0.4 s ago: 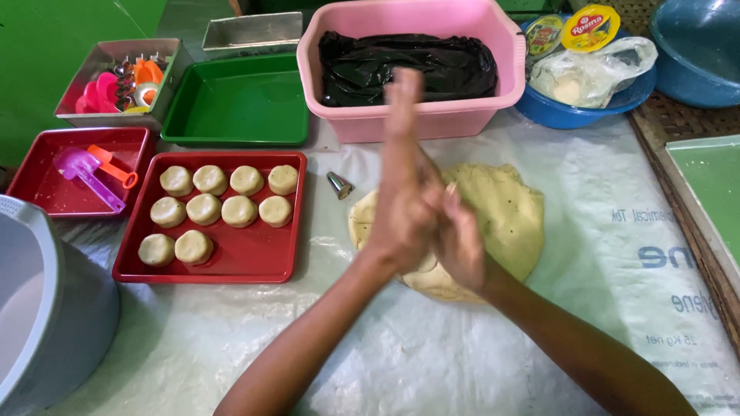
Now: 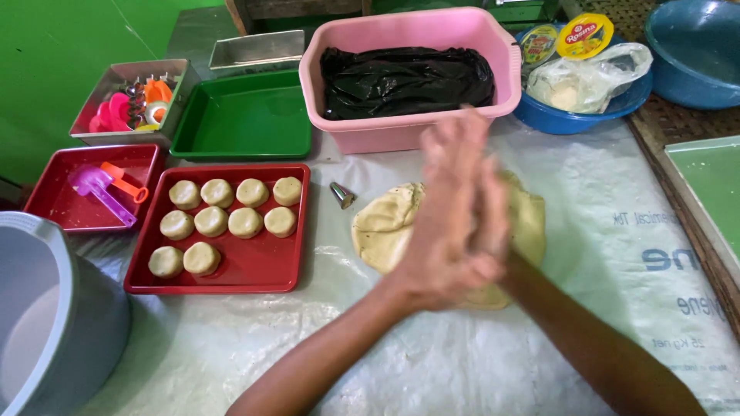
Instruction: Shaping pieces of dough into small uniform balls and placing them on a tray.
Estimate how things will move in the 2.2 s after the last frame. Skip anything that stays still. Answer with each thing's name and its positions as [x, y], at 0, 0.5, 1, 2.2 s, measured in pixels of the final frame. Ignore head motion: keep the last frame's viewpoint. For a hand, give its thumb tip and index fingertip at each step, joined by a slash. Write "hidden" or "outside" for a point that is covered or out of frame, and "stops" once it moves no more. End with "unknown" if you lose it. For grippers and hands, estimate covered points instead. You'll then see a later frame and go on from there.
small dough ball: hidden hidden [482, 218] [436, 183]
left hand: [490, 264]/[470, 121] [518, 278]/[477, 147] [502, 265]/[454, 141] [448, 173]/[423, 118]
right hand: [490, 174]/[451, 147] [507, 150]/[461, 101] [528, 145]/[469, 88] [467, 169]/[422, 143]

